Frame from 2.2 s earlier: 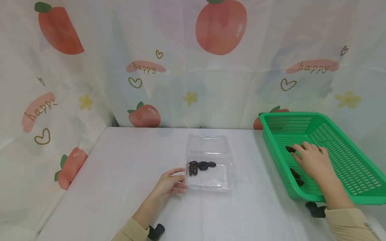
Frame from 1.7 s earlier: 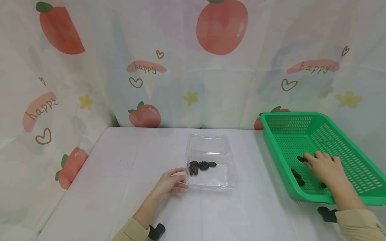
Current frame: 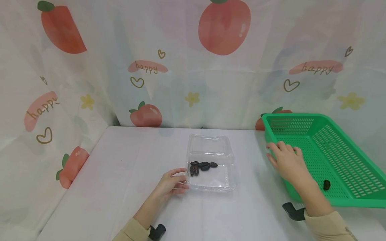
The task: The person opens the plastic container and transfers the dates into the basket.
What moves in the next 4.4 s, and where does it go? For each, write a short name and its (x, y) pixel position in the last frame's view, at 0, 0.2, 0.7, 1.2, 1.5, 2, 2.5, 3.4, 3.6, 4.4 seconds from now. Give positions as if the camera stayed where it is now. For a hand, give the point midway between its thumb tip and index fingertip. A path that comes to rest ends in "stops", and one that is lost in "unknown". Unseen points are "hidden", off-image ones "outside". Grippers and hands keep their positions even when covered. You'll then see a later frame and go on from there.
dark brown date: (213, 165) (213, 165) (213, 165) (213, 165) (213, 165) (212, 168) (212, 167) (225, 156) (237, 153) (288, 152)
right hand: (273, 152) (257, 154) (228, 161) (222, 167) (222, 167) (220, 169) (219, 168) (236, 159) (247, 156) (298, 155)

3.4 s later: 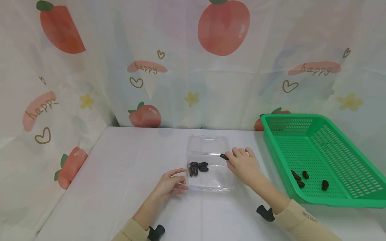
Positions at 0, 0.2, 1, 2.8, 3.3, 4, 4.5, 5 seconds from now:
dark brown date: (224, 157) (236, 153) (287, 152) (319, 178) stops
right hand: (235, 159) (246, 156) (297, 155) (325, 166) (297, 152) (239, 160) (215, 168) (213, 169)

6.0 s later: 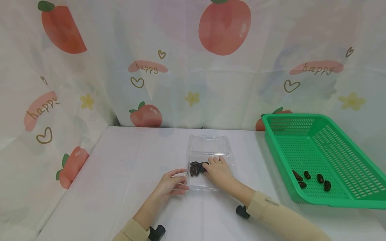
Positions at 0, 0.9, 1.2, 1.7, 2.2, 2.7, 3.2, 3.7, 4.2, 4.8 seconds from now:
dark brown date: (203, 169) (240, 153) (263, 146) (293, 147) (296, 153) (296, 161) (295, 164) (294, 170) stops
right hand: (211, 169) (249, 155) (271, 151) (299, 150) (303, 154) (303, 161) (304, 163) (302, 156) (280, 149) (232, 156)

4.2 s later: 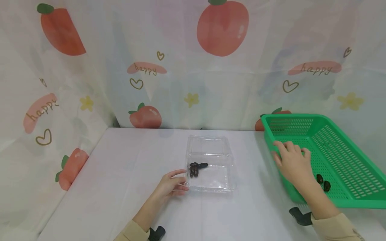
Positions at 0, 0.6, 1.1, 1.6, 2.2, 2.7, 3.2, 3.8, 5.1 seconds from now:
dark brown date: (203, 165) (203, 165) (203, 165) (203, 165) (203, 167) (202, 168) (202, 160) (228, 152) (298, 154)
right hand: (279, 149) (231, 156) (213, 165) (212, 166) (212, 167) (213, 168) (213, 162) (240, 155) (307, 157)

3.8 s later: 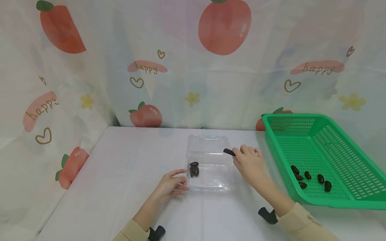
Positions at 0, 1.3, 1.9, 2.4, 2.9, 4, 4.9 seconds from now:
dark brown date: (229, 152) (299, 155) (299, 161) (296, 164) (302, 165) stops
right hand: (241, 155) (308, 157) (309, 162) (306, 164) (305, 155) (235, 156) (203, 169)

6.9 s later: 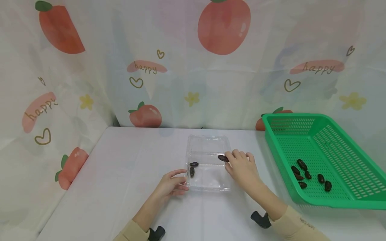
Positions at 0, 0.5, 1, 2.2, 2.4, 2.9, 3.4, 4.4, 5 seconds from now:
dark brown date: (223, 158) (257, 155) (290, 153) (317, 162) (317, 164) (318, 168) (319, 173) stops
right hand: (233, 161) (266, 158) (299, 156) (325, 161) unknown

